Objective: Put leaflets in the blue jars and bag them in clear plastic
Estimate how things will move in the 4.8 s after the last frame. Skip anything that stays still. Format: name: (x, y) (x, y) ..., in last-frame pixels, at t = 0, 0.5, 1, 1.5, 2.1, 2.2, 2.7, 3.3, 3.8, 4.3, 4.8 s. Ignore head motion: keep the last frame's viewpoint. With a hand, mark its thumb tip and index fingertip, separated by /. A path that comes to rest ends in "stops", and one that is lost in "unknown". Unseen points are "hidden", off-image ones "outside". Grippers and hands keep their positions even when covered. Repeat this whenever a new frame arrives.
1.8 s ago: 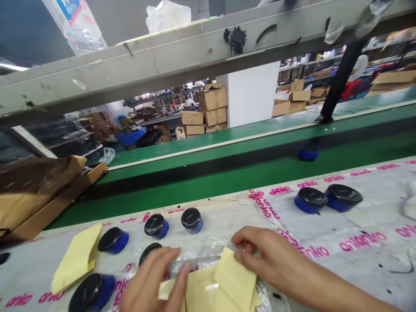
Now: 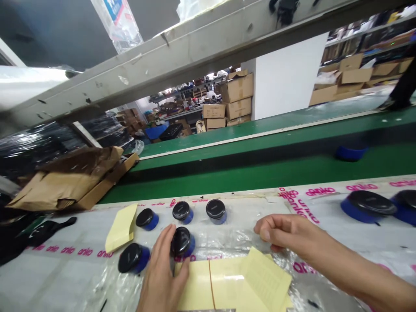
blue jar with black lid: (183, 244) (180, 243) (184, 238) (203, 232) (212, 229) (212, 230) (213, 232) (214, 232) (213, 234) (212, 236) (166, 239)
left hand: (181, 251)/(172, 226) (189, 248)/(170, 232) (193, 244)/(177, 232) (207, 238)/(187, 216) (219, 237)/(204, 219) (218, 237)/(204, 219) (218, 239)/(204, 219) (219, 239)/(204, 220) (219, 241)/(205, 222) (218, 244)/(205, 223) (170, 246)/(158, 229)
right hand: (260, 232)/(269, 243) (252, 236)/(257, 243) (249, 234)/(252, 240) (220, 223)/(226, 233) (219, 224)/(224, 232) (219, 224)/(224, 232) (219, 226)/(222, 234) (221, 228)/(222, 234) (219, 232)/(222, 237) (219, 216)/(220, 217) (218, 215)/(218, 225)

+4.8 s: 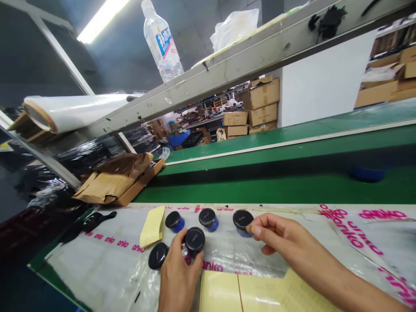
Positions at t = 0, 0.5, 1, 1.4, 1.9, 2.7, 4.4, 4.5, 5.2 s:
blue jar with black lid: (174, 222) (177, 222) (223, 244) (256, 257) (238, 245) (241, 242) (241, 242) (241, 242) (240, 247)
small yellow sticker sheet: (300, 295) (300, 295) (300, 295) (302, 299) (304, 304) (303, 301) (309, 300) stops
left hand: (198, 249)/(187, 230) (172, 228)/(180, 209) (222, 242)/(207, 222) (275, 277)/(243, 228) (245, 249)/(230, 228) (300, 280)/(300, 291) unknown
right hand: (250, 225)/(250, 235) (278, 251)/(286, 266) (279, 278)/(263, 236) (266, 287)/(251, 233) outside/(299, 266) (311, 275)/(305, 278) (313, 258)/(310, 259) (312, 258)/(311, 260) (270, 246)/(271, 251)

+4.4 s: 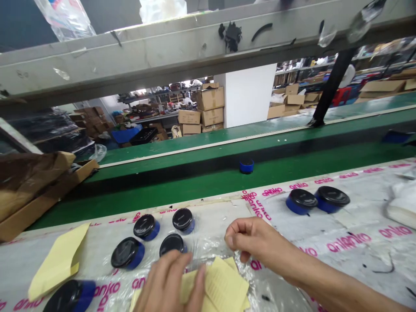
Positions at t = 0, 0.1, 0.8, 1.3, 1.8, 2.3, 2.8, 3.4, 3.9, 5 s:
blue jar with black lid: (173, 247) (173, 247) (173, 257) (180, 247) (182, 248) (183, 249) (183, 249) (182, 251) (180, 252) (170, 242)
right hand: (230, 245)/(228, 247) (229, 246)/(228, 248) (197, 247)/(197, 252) (191, 245)/(193, 254) (193, 245)/(193, 253) (194, 246)/(191, 254) (193, 246)/(191, 254) (190, 249)/(189, 259) (186, 242)/(189, 237) (244, 296)/(224, 265)

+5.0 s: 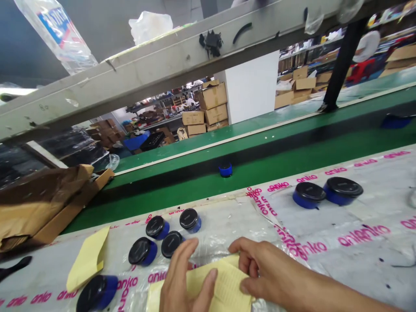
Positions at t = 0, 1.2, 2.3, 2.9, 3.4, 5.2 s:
blue jar with black lid: (226, 170) (226, 170) (214, 170) (256, 184) (269, 192) hidden
small yellow sticker sheet: (231, 286) (243, 276) (246, 246) (246, 246) (246, 246) hidden
right hand: (248, 289)/(229, 260) (254, 253)/(249, 259) (267, 197)/(267, 204) (290, 168)/(282, 174) (291, 169)/(279, 177) unknown

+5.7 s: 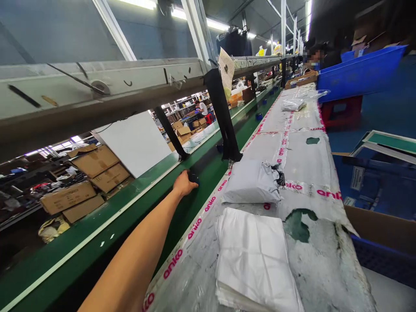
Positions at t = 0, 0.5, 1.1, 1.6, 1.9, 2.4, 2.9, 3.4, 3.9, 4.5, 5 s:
blue jar with black lid: (193, 179) outside hidden hidden hidden hidden hidden hidden hidden hidden hidden
left hand: (197, 178)/(193, 173) outside unknown

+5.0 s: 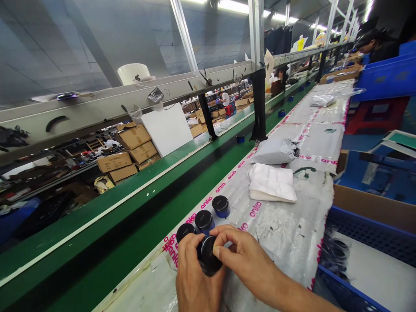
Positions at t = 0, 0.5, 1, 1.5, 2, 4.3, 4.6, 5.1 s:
blue jar with black lid: (210, 254) (210, 253) (211, 254) (212, 255) (213, 255) (232, 235) stops
clear plastic bag: hidden hidden hidden hidden hidden (272, 177) (264, 174) (262, 194)
left hand: (216, 250)/(204, 237) (216, 249)/(204, 238) (218, 250)/(205, 238) (219, 251)/(206, 238) (218, 252)/(207, 239) (234, 233)/(228, 215) (266, 197)/(258, 194) (264, 183)/(254, 186)
right hand: (219, 251)/(217, 259) (220, 250)/(219, 258) (220, 250)/(219, 258) (220, 251)/(218, 257) (216, 251)/(218, 252) (268, 180)/(263, 183) (262, 176)/(266, 181) (257, 181)/(259, 186)

